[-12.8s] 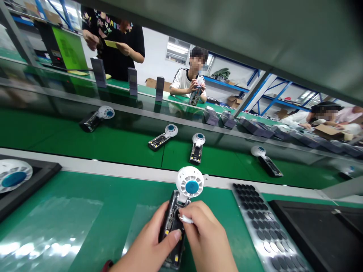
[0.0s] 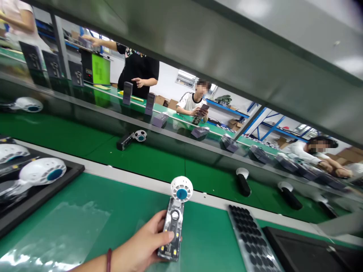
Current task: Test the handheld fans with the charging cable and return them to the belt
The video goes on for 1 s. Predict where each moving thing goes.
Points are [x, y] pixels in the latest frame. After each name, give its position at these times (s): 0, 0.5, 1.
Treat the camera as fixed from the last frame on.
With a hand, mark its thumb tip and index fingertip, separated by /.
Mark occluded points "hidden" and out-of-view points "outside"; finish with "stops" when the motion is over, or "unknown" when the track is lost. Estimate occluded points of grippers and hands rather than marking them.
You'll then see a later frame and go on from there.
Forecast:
left hand: [177, 233]/[176, 214] [178, 240]/[179, 213] [178, 243]/[180, 214]

